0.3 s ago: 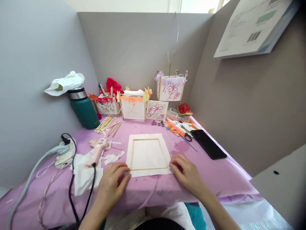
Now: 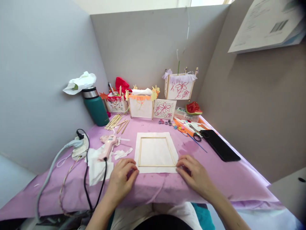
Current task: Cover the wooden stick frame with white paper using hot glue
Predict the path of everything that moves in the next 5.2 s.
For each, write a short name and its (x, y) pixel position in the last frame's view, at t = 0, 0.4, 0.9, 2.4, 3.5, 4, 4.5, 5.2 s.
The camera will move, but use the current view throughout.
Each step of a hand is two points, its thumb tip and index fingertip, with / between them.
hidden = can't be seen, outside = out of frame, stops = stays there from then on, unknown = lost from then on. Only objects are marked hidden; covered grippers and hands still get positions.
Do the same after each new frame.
pink hot glue gun: (109, 146) (109, 146) (109, 146) (109, 146) (109, 146) (109, 146) (109, 146) (95, 129)
left hand: (136, 169)/(137, 170) (136, 170)/(138, 166) (137, 169)/(138, 167) (138, 158)/(141, 150) unknown
right hand: (179, 167)/(178, 169) (178, 167)/(177, 166) (180, 167)/(176, 166) (173, 143)/(168, 136) (177, 141)/(174, 136) stops

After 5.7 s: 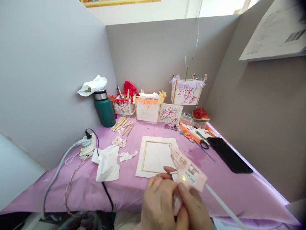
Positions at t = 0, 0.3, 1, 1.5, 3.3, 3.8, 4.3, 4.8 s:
pink hot glue gun: (187, 175) (195, 175) (171, 176) (165, 176) hidden (173, 180) (182, 182) (191, 186)
left hand: (179, 196)/(180, 186) (142, 174)/(146, 171) (136, 166)/(140, 164) (137, 169)/(140, 169) stops
right hand: (177, 183)/(166, 172) (188, 175)/(176, 172) (167, 175)/(158, 181) (160, 174)/(154, 185) unknown

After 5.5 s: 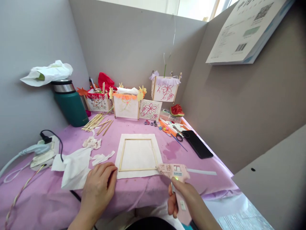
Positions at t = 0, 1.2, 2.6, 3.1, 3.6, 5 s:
pink hot glue gun: (177, 178) (186, 177) (86, 149) stops
left hand: (116, 171)/(118, 170) (118, 177)/(121, 172) (8, 180)/(12, 180) unknown
right hand: (170, 176)/(169, 194) (179, 174)/(168, 179) unknown

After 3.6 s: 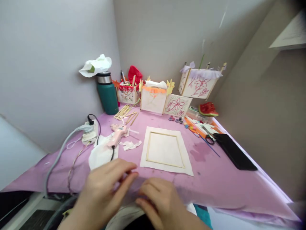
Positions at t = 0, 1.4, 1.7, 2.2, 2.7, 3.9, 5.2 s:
left hand: (131, 177)/(134, 169) (156, 164)/(167, 153) (156, 163)/(168, 153) (156, 158)/(165, 147) (156, 156)/(167, 149) (166, 174)/(170, 167) (158, 164)/(162, 157)
right hand: (139, 201)/(139, 201) (174, 165)/(172, 167) (173, 165)/(172, 168) (172, 161)/(172, 165) (171, 158)/(170, 161) (173, 175)/(168, 166) (175, 165)/(169, 161)

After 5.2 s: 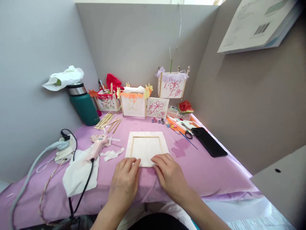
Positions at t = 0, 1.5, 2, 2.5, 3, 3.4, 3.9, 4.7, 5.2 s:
wooden stick frame with white paper: (147, 150) (146, 149) (147, 150) (148, 150) (152, 148) (150, 158) (150, 156) (148, 153) (149, 153)
left hand: (139, 169)/(142, 161) (148, 171)/(150, 166) (124, 157)/(123, 153) (124, 157)/(124, 160) (131, 131)/(130, 130) (130, 138)/(132, 137) (139, 137)/(136, 133) (123, 168)/(133, 167) (124, 169)/(133, 168)
right hand: (154, 166)/(149, 163) (167, 163)/(163, 166) (172, 143)/(169, 141) (162, 140)/(164, 137) (175, 150)/(174, 154) (176, 147)/(176, 152) (164, 137)/(166, 136) (160, 163)/(157, 166) (176, 167)/(172, 171)

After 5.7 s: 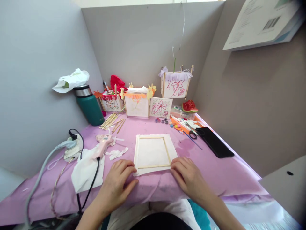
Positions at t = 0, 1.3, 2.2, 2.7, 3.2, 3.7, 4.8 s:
left hand: (134, 178)/(137, 173) (135, 168)/(137, 170) (133, 161)/(133, 165) (136, 160)/(138, 159) (157, 180)/(157, 165) (158, 180)/(157, 165) unknown
right hand: (174, 168)/(172, 172) (170, 165)/(170, 168) (171, 160)/(170, 160) (157, 169)/(151, 169) (163, 168)/(157, 162) (174, 161)/(172, 156) (162, 168)/(157, 168)

